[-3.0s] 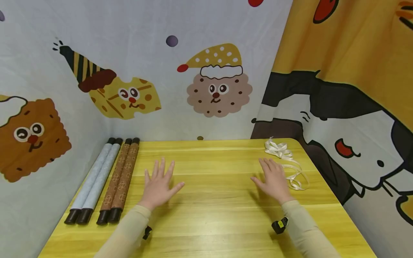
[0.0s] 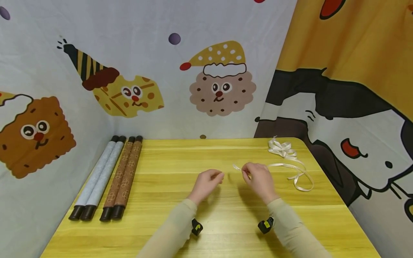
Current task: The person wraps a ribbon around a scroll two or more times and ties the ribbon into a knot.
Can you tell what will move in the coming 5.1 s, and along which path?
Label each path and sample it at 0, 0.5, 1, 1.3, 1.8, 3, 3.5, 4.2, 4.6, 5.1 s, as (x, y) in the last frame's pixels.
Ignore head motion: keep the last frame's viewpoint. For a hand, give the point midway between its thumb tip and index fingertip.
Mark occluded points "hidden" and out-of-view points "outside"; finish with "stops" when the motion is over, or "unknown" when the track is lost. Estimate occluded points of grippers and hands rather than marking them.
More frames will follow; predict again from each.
cream satin ribbon: (296, 169) (290, 168) (289, 168) (289, 169) (285, 169) (273, 173) (271, 186) (248, 175) (244, 172) (244, 173)
left hand: (225, 174) (222, 173) (219, 176) (216, 170) (210, 161) (202, 158) (188, 157) (162, 160) (148, 161) (145, 163)
right hand: (245, 172) (232, 178) (228, 183) (224, 183) (223, 177) (226, 181) (237, 184) (257, 179) (267, 177) (271, 177)

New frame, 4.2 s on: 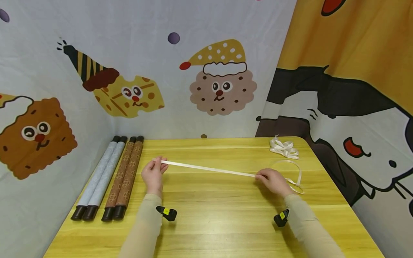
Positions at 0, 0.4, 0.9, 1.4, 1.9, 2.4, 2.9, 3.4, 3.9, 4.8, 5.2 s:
brown patterned scroll: (125, 176) (125, 176) (125, 176) (125, 176) (125, 176) (125, 176) (125, 174) (125, 174) (132, 170) (188, 168) (202, 168)
left hand: (162, 160) (148, 161) (146, 163) (145, 167) (137, 160) (135, 162) (132, 172) (130, 176) (136, 176) (191, 169) (206, 168)
right hand: (258, 179) (268, 176) (272, 176) (272, 179) stops

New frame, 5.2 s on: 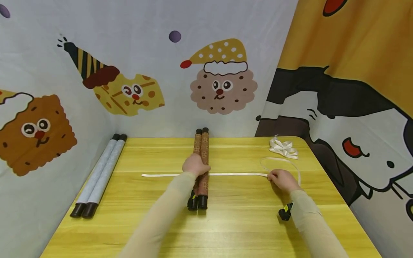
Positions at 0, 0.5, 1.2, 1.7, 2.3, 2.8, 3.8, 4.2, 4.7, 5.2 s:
cream satin ribbon: (245, 174) (245, 174) (245, 171) (244, 172) (243, 172) (240, 174) (221, 173) (217, 173) stops
left hand: (205, 167) (207, 165) (210, 166) (190, 167) (166, 175) (164, 173) (121, 153) (102, 149) (100, 156) (127, 158)
right hand: (270, 179) (270, 179) (270, 179) (270, 179) (270, 179) (269, 178) (269, 169) (271, 167) (274, 165) (272, 161)

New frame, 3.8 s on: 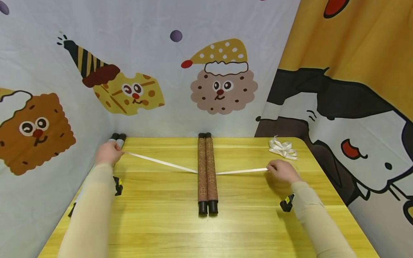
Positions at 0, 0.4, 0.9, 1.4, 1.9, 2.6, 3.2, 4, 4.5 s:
left hand: (121, 153) (102, 149) (99, 155) (126, 158) (150, 170) (162, 176) (167, 174) (167, 174) (170, 167)
right hand: (269, 169) (271, 167) (274, 166) (272, 162) (265, 168) (271, 180) (268, 176) (269, 173) (267, 170)

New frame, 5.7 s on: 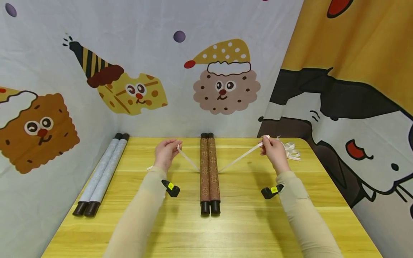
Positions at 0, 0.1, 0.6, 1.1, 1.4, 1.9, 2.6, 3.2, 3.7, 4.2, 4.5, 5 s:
cream satin ribbon: (220, 171) (220, 171) (221, 164) (220, 153) (218, 142) (211, 149) (212, 150) (211, 149) stops
left hand: (179, 141) (183, 140) (208, 143) (220, 143) (222, 146) (216, 146) (212, 143) (211, 142) (211, 142) (204, 141) (202, 145) (209, 152)
right hand: (263, 140) (260, 138) (237, 129) (222, 125) (215, 124) (207, 128) (213, 137) (213, 143) stops

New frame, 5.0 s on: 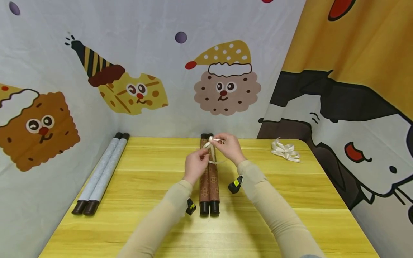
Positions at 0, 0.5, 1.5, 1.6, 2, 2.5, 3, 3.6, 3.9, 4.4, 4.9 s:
cream satin ribbon: (211, 147) (211, 148) (212, 150) (212, 150) (209, 150) (209, 149) (209, 151) (208, 165) stops
left hand: (209, 152) (209, 153) (207, 165) (205, 165) (198, 163) (182, 147) (162, 144) (145, 154) (143, 159) (143, 164) (145, 168)
right hand: (213, 142) (212, 144) (214, 145) (215, 145) (217, 145) (220, 145) (232, 147) (245, 161) (250, 163) (252, 168) (253, 171)

